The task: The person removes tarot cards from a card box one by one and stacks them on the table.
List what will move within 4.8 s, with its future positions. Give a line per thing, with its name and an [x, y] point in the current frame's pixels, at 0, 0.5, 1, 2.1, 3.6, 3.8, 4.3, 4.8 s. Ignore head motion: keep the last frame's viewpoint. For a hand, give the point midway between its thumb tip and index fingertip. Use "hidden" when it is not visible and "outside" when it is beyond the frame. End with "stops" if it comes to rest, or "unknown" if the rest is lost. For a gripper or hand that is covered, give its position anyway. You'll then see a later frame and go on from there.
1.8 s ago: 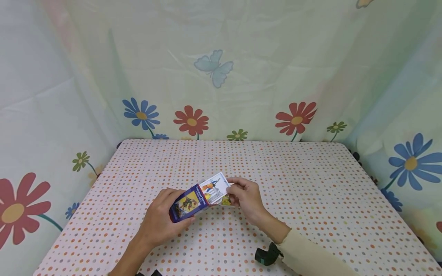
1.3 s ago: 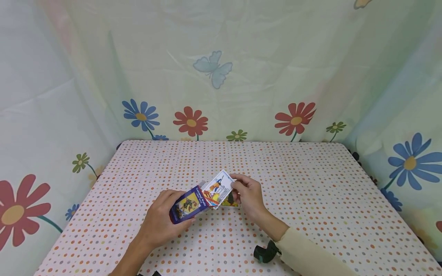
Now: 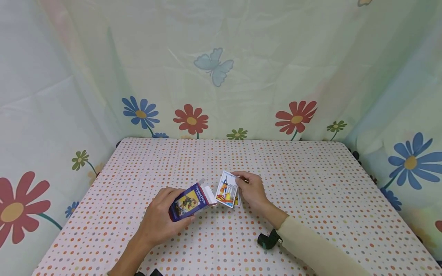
right hand: [244, 176] [243, 175] [242, 176] [242, 176] [233, 168] [228, 171] [219, 190] [217, 199]

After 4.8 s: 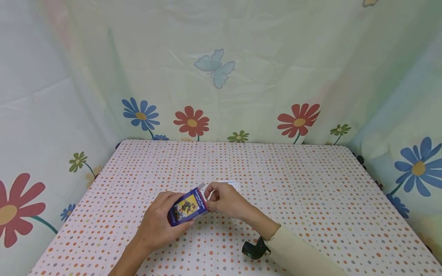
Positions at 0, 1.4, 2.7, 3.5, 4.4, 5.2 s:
dark striped tarot card with white figure: hidden [208, 193] [210, 192] [213, 190] [222, 183] [229, 190]
right hand: [216, 203] [220, 199] [227, 190] [233, 183] [243, 172] [243, 174]

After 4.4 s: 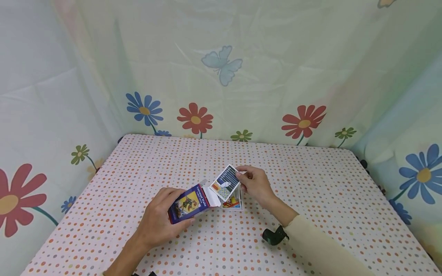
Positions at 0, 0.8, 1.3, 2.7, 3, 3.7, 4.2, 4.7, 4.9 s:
dark striped tarot card with white figure: [226, 182] [231, 189] [232, 193] [232, 199] [229, 193] stops
right hand: [245, 172] [245, 174] [242, 179] [244, 181] [244, 179] [236, 182] [232, 183] [226, 186] [221, 192]

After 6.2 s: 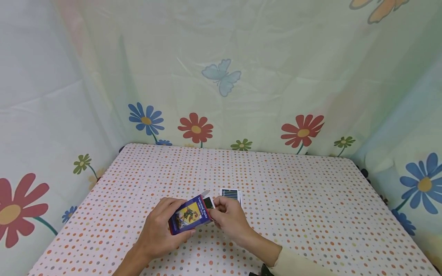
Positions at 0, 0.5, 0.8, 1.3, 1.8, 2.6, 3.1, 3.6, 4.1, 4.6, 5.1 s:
black, blue and red tarot card: [209, 203] [211, 205] [211, 204] [213, 203] [215, 200] [225, 198] [229, 195] [230, 199] [230, 202] [230, 203] [231, 199]
right hand: [218, 212] [223, 208] [225, 208] [229, 205] [233, 197] [244, 184] [245, 179] [242, 184] [241, 188] stops

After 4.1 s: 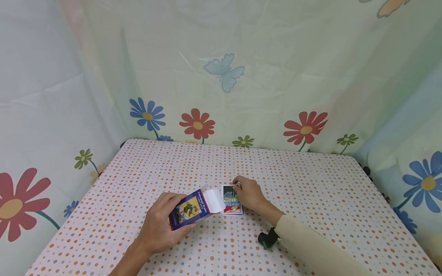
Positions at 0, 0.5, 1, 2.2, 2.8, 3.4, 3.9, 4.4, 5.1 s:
right hand: [242, 185] [243, 186] [244, 186] [240, 201] [238, 205] [240, 204] [240, 194] [241, 201] [242, 201]

